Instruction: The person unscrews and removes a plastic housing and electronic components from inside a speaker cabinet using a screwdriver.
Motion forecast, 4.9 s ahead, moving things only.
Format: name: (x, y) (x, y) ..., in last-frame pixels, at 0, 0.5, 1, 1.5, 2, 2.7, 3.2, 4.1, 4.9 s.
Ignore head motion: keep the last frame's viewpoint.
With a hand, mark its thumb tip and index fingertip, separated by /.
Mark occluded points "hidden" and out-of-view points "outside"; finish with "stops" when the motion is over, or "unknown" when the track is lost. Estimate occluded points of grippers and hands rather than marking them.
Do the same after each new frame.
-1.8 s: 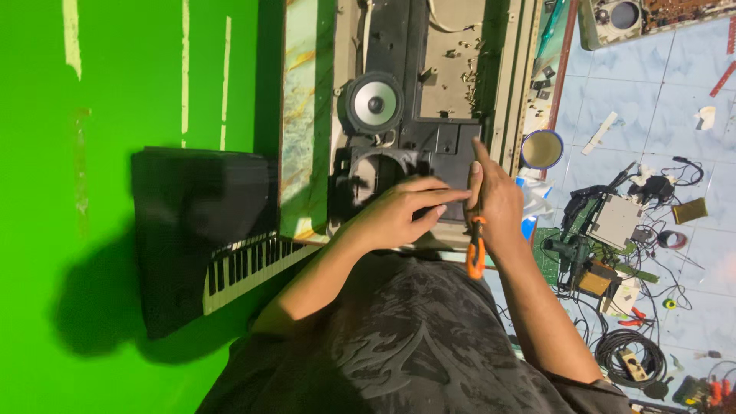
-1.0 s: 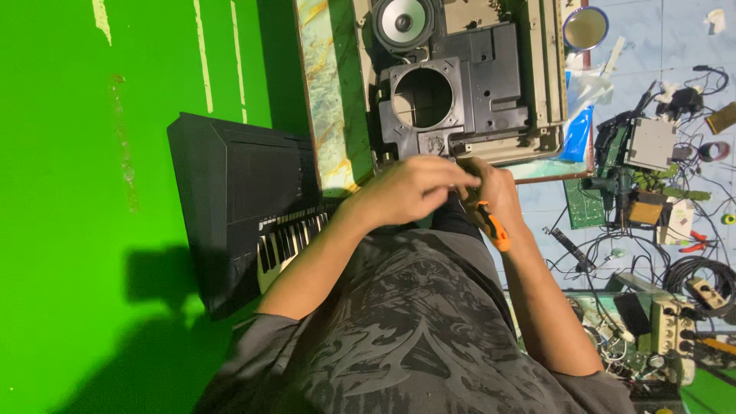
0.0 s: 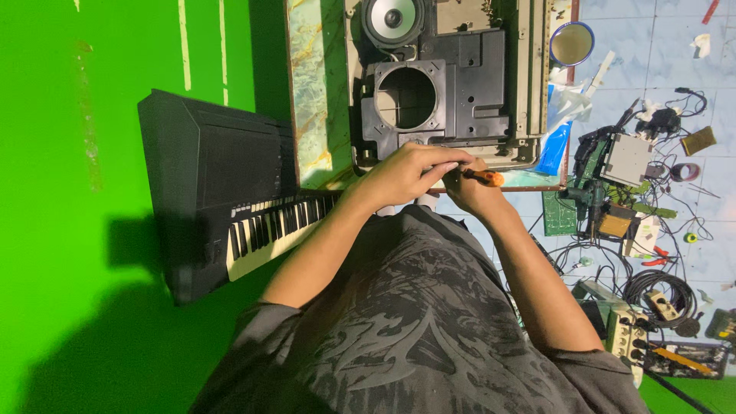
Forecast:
orange and black screwdriver: (475, 176) (473, 175) (476, 177) (475, 175) (469, 174) (443, 169) (429, 161) (421, 171) (421, 175)
left hand: (454, 168)/(469, 156) (431, 160)/(443, 149) (430, 161)/(442, 151) (434, 169)/(442, 154) (456, 192)/(477, 151) (451, 186)/(464, 160) (430, 176)/(442, 148) (418, 183)/(408, 171) (419, 179)/(413, 171)
right hand: (445, 171)/(450, 172) (441, 171)/(436, 164) (442, 170)/(439, 164) (443, 171)/(439, 161) (444, 180)/(445, 171) (433, 184)/(432, 172) (423, 169)/(439, 149) (416, 178)/(423, 159) (425, 184)/(416, 157)

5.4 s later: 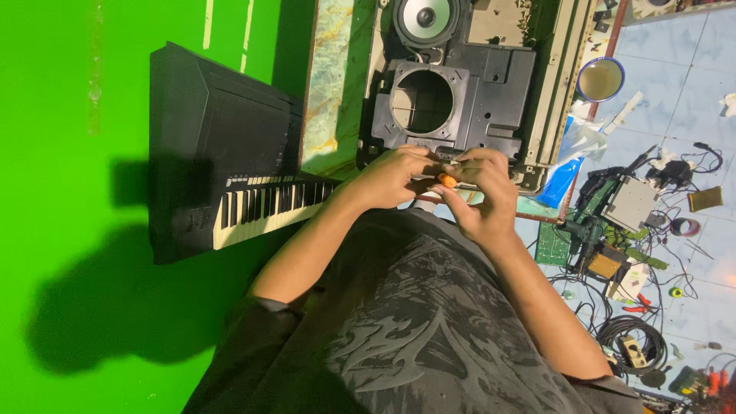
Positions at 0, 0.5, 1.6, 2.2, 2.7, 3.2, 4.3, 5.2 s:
orange and black screwdriver: (444, 179) (452, 178) (441, 183) (446, 186) (448, 182) (453, 185) (458, 169) (472, 167)
left hand: (430, 193)/(445, 177) (444, 183)/(449, 169) (439, 192)/(443, 178) (448, 200)/(442, 167) (449, 196)/(444, 165) (450, 201)/(455, 177) (452, 185)/(464, 163) (418, 160)/(433, 142)
right hand: (435, 189)/(453, 172) (444, 184)/(449, 157) (442, 200)/(439, 166) (434, 199)/(444, 171) (439, 187)/(456, 163) (452, 206)/(447, 160) (458, 181)/(467, 149) (471, 177)/(482, 135)

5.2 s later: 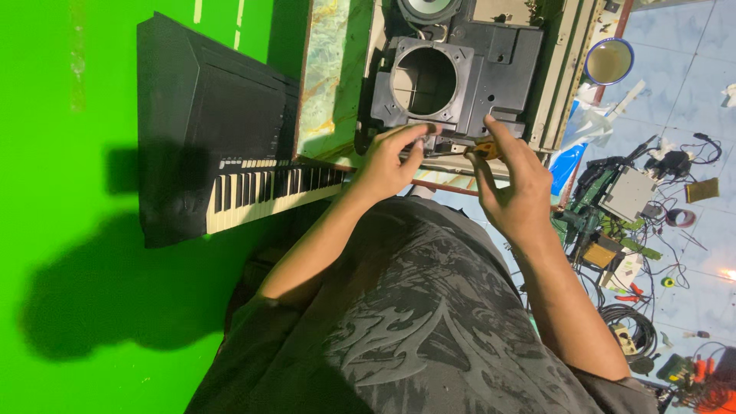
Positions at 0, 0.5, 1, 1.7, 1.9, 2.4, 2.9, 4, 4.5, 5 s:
orange and black screwdriver: (476, 151) (484, 150) (483, 151) (536, 164) (548, 165) (549, 170) (525, 34) outside outside (599, 47)
left hand: (420, 143)/(436, 124) (418, 155)/(425, 142) (415, 160)/(421, 147) (427, 176)/(430, 151) (424, 159)/(431, 149) (431, 160)/(437, 152) (450, 113)/(463, 119) (581, 39)/(583, 33) (581, 14)/(579, 9) (604, 64)/(602, 68)
right hand: (475, 161)/(488, 117) (480, 156)/(499, 120) (484, 158)/(502, 124) (537, 168)/(569, 139) (553, 169)/(587, 141) (449, 156)/(447, 149) (476, 137)/(479, 122) (599, 32)/(602, 34) (627, 18)/(627, 10) (546, 115)/(546, 104)

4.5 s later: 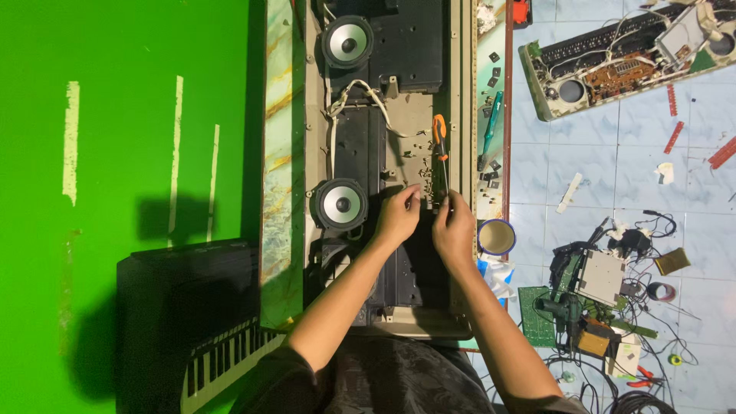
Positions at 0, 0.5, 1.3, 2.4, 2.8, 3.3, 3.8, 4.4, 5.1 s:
orange and black screwdriver: (440, 143) (412, 245) (349, 375) (329, 371) (325, 370) (321, 369) stops
left hand: (419, 191)/(420, 184) (402, 275)/(408, 271) (336, 365)/(348, 359) (322, 362)/(330, 354) (309, 358)/(325, 350) (316, 365)/(325, 352) (309, 363)/(322, 349) (315, 359)/(324, 347) (314, 371)/(321, 354)
right hand: (446, 198)/(446, 190) (400, 288)/(400, 277) (339, 397)/(351, 376) (328, 390)/(325, 374) (321, 390)/(319, 372) (320, 390)/(313, 374) (315, 393)/(307, 375) stops

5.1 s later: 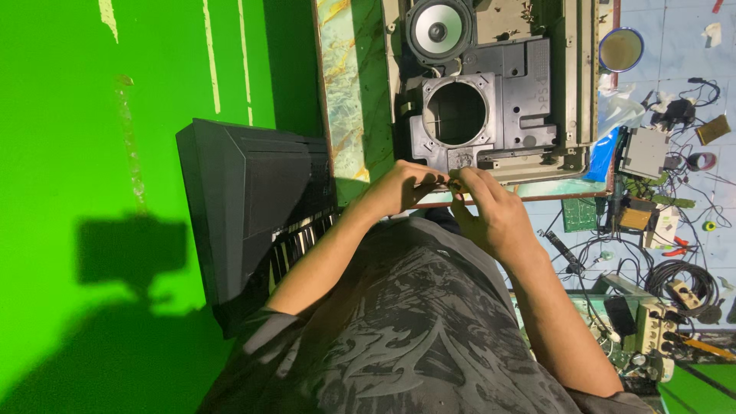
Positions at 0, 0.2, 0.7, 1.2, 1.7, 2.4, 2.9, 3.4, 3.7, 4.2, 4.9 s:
orange and black screwdriver: (453, 183) (452, 184) (460, 183) (451, 196) (439, 194) (441, 189) (451, 183) (447, 189) (436, 189) stops
left hand: (443, 193)/(447, 179) (442, 193)/(445, 181) (442, 197)/(448, 182) (441, 192)/(448, 176) (429, 202)/(431, 197) (440, 200)/(447, 185) (452, 199)/(456, 169) (449, 199)/(442, 180) (433, 198)/(442, 182) (432, 199)/(443, 184) (432, 199)/(439, 171)
right hand: (456, 201)/(458, 172) (456, 205)/(457, 174) (451, 187)/(470, 155) (441, 191)/(443, 182) (433, 195)/(428, 176) (439, 191)/(428, 180) (455, 190)/(460, 176) (445, 200)/(442, 172) (448, 203)/(425, 168) (448, 197)/(436, 175) (450, 200)/(439, 181)

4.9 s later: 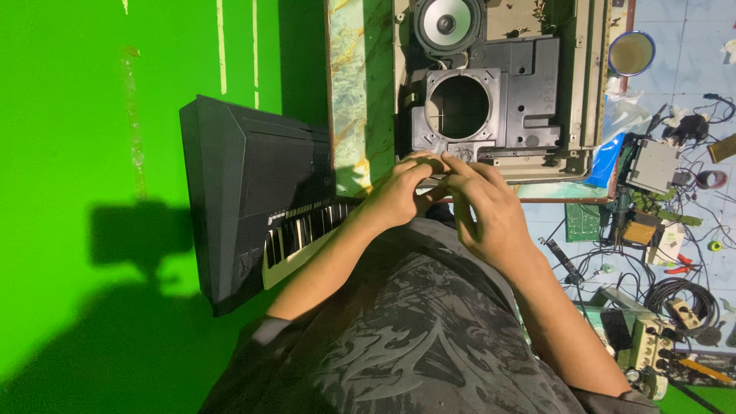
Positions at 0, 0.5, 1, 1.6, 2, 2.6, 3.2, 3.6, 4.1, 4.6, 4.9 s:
orange and black screwdriver: (446, 184) (448, 186) (450, 184) (452, 181) (452, 181) (452, 180) (465, 172) (475, 170) (465, 172) stops
left hand: (437, 196)/(445, 168) (440, 201)/(450, 183) (449, 195)/(448, 172) (442, 194)/(450, 176) (446, 192)/(447, 171) (444, 192)/(448, 170) (414, 162)/(429, 146) (416, 177)/(423, 160) stops
right hand: (456, 197)/(447, 177) (447, 198)/(449, 167) (444, 192)/(450, 166) (456, 197)/(455, 153) (453, 191)/(453, 163) (438, 205)/(459, 150) (461, 182)/(468, 157) (470, 179)/(481, 154) (461, 182)/(470, 158) (466, 184)/(477, 157) (463, 184)/(470, 160)

